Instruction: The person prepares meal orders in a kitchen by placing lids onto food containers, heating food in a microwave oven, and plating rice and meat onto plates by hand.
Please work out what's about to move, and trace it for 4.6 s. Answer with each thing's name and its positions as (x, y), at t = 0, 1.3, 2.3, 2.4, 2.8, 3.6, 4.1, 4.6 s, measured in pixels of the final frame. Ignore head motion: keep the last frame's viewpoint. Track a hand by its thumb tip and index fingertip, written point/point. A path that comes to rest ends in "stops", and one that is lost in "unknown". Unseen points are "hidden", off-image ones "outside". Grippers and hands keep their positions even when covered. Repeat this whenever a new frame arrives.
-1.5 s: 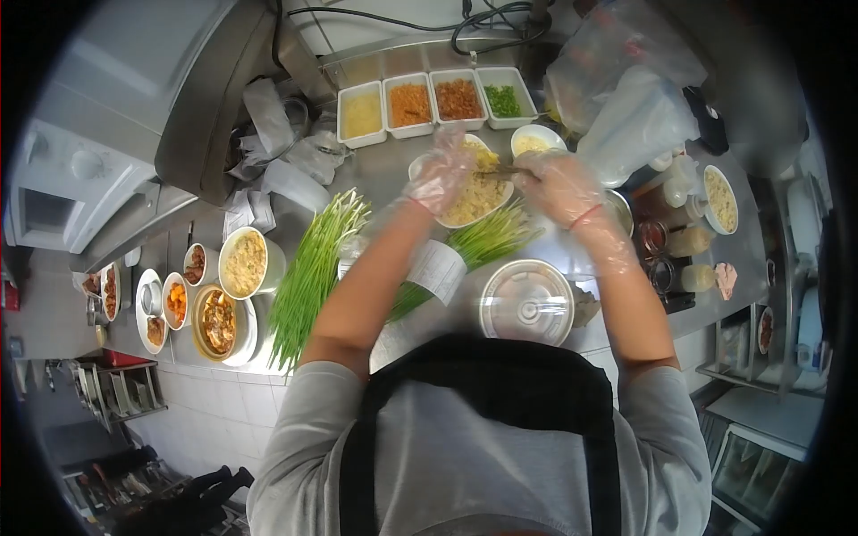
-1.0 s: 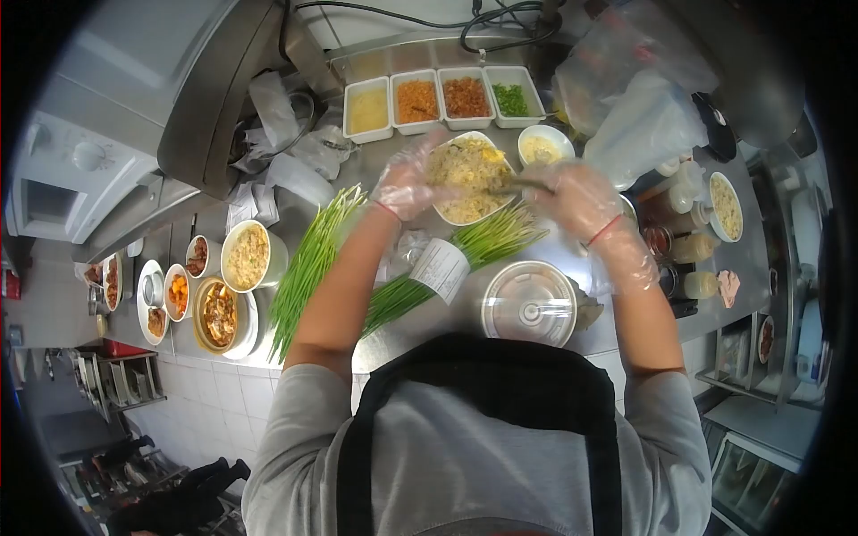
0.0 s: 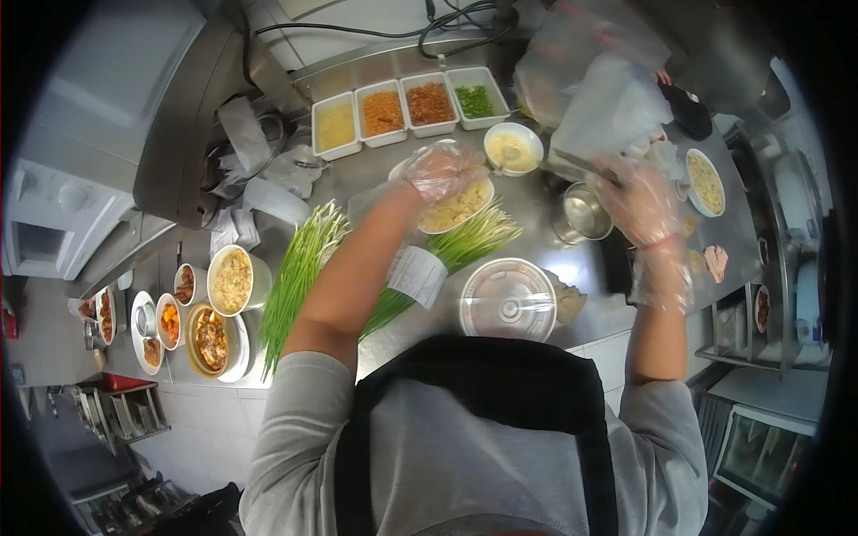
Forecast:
square white dish of fried rice: (449, 192) (432, 198) (214, 415) (205, 417) (247, 388) (281, 401) (310, 423) (374, 535)
white microwave door: (37, 247) (37, 247) (48, 404) (45, 414) stops
yellow wrapped food roll: hidden hidden (30, 305) (30, 305) (72, 170) (28, 276) (269, 507) outside
left hand: (477, 172)/(475, 159) (112, 227)/(105, 184) (77, 460)/(71, 476) (67, 429)/(55, 445) (74, 183)/(76, 145) (31, 257)/(23, 241) (251, 511)/(245, 493) outside
right hand: (593, 179)/(598, 173) (471, 195)/(464, 196) (275, 382)/(271, 358) (263, 389)/(260, 369) (321, 384)/(319, 349) (356, 392)/(354, 353) (353, 391)/(336, 368) (426, 503)/(375, 446)

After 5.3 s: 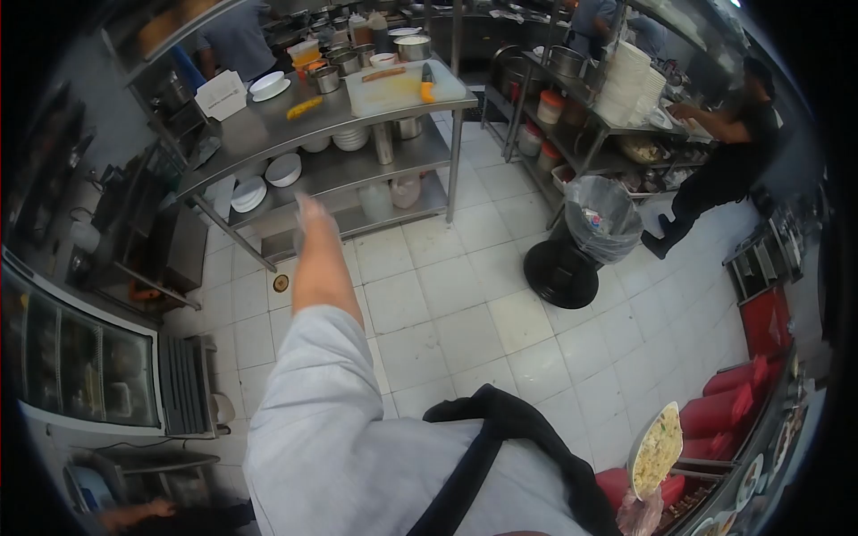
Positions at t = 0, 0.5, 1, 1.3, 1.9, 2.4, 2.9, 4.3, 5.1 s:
square white dish of fried rice: (656, 452) (682, 479) (729, 462) (767, 463) (771, 478) hidden hidden hidden hidden
white microwave door: (791, 399) (791, 399) (791, 399) (791, 399) (792, 388) (777, 466) stops
left hand: (300, 193)/(310, 198) (535, 330)/(524, 333) (647, 346)/(642, 348) (726, 346)/(724, 346) (785, 361)/(787, 368) (747, 489)/(754, 490) (738, 516)/(743, 515) (743, 510)/(749, 508) (649, 527)/(644, 530)
right hand: (656, 488)/(649, 481) (668, 508)/(672, 499) (722, 481)/(721, 477) (758, 478)/(757, 479) unknown

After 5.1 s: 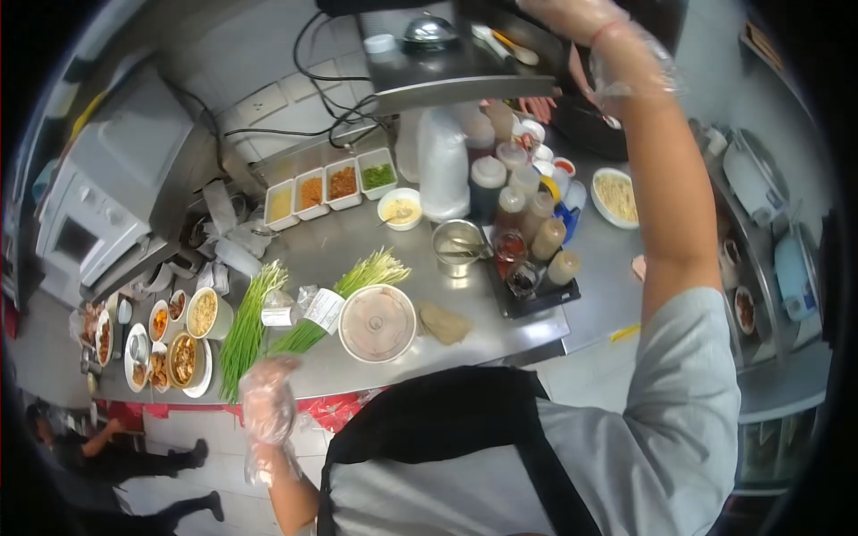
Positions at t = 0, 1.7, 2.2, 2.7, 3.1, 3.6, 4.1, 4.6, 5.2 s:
round white bowl of fried rice: (617, 197) (617, 197) (620, 204) (683, 267) (528, 338) (218, 371) (127, 359) (133, 327) (139, 314)
large round white plate: (137, 358) (137, 358) (137, 358) (137, 358) (137, 358) (137, 358) (136, 360) (140, 377) (138, 370)
left hand: (284, 376)/(294, 369) (337, 370)/(350, 355) (332, 384)/(335, 355) (308, 381)/(312, 370) (222, 449)/(221, 439) (148, 405)/(154, 404) (144, 379)/(145, 375) (120, 382)/(123, 380) (117, 383)/(120, 375)
right hand: (527, 6)/(520, 3) (630, 231)/(627, 231) (610, 222)/(626, 221) (681, 325)/(678, 295) (562, 431)/(569, 390) (230, 402)/(241, 383) (127, 363)/(135, 356) (132, 339)/(139, 333) (126, 356)/(130, 352)

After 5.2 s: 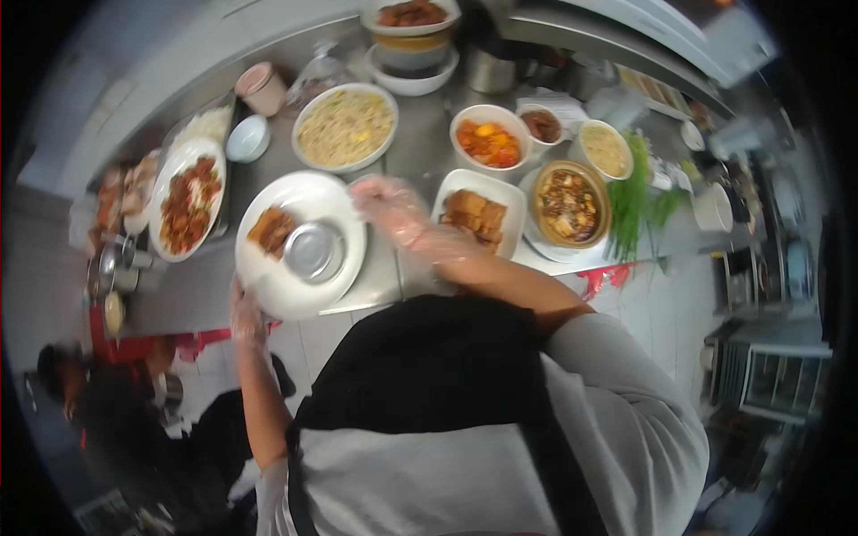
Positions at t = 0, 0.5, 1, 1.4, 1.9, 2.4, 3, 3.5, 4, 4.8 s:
portion of sliced crispy pork: (272, 230) (272, 230) (267, 239) (291, 206) (290, 232) (293, 220) (283, 219) stops
single pale pork slice: hidden (300, 210) (300, 210) (319, 206) (356, 199) (425, 189) (639, 219) (704, 215) (720, 229) (713, 221)
left hand: (256, 282)/(253, 263) (312, 288)/(313, 264) (265, 239)/(254, 230) (286, 215)/(281, 210) (298, 202)/(292, 197) (300, 202)/(285, 190) (282, 43)/(263, 53) unknown
right hand: (358, 199)/(354, 194) (338, 262)/(330, 258) (308, 201)/(307, 194) (305, 206)/(310, 203) (305, 196)/(305, 191) (429, 201)/(422, 190) (648, 224)/(625, 200) (711, 221)/(691, 201) (722, 232)/(711, 222) (715, 226)/(704, 217)

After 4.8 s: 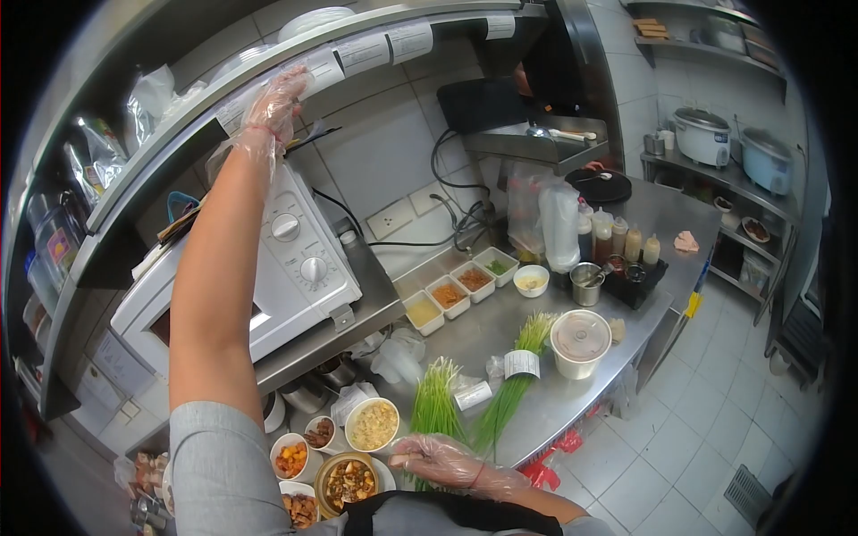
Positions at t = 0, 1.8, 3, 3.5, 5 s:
single pale pork slice: (398, 460) (231, 506) (228, 502) (226, 505) hidden
left hand: (305, 77)/(305, 67) (86, 472)/(81, 436) (215, 502)/(216, 497) (209, 505)/(210, 504) (204, 518)/(198, 510)
right hand: (399, 463)/(398, 458) (223, 508)/(227, 501) (220, 498)/(222, 495) (220, 504)/(222, 500) (220, 512)/(225, 503)

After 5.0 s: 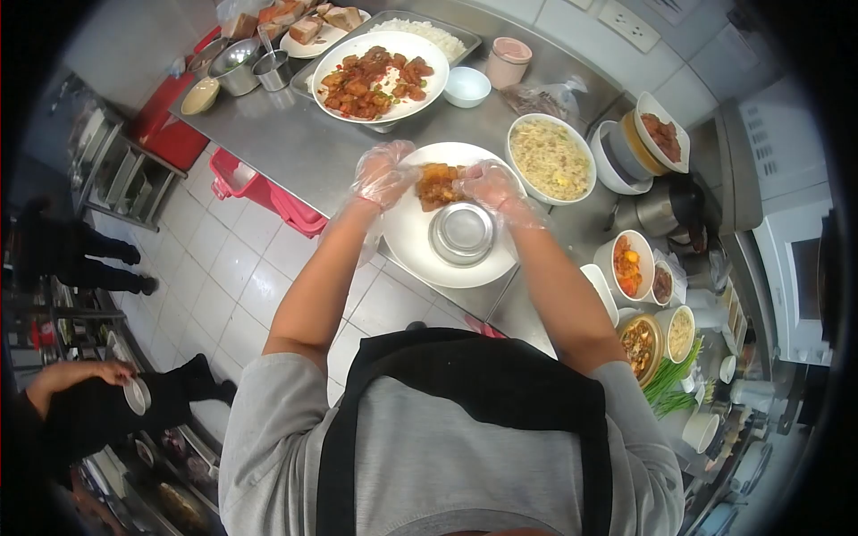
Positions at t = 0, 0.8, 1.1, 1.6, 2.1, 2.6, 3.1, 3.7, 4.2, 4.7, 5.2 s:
round metal rice mold ring: (463, 233) (463, 233) (463, 233) (463, 233) (463, 230) (462, 228) (546, 209) (548, 230) (527, 216) (610, 344) (653, 384)
flat metal mold base disc: (463, 230) (463, 230) (463, 230) (463, 230) (463, 230) (463, 230) (463, 230) (478, 215) (529, 222) (604, 339) (647, 382)
left hand: (419, 172)/(413, 147) (422, 189)/(424, 161) (422, 190)/(423, 161) (429, 191)/(426, 165) (443, 245)/(452, 240) (440, 242)/(464, 231) (449, 240)/(477, 194) (461, 223)/(484, 214) (518, 214)/(545, 167) (452, 194)/(445, 174) (575, 341)/(584, 319)
right hand: (457, 188)/(468, 176) (453, 179)/(456, 165) (455, 168)/(461, 162) (461, 169)/(461, 162) (475, 259)/(473, 243) (480, 254)/(477, 240) (588, 209)/(573, 195) (583, 236)/(565, 230) (573, 229)/(541, 209) (634, 370)/(634, 352) (669, 409)/(661, 393)

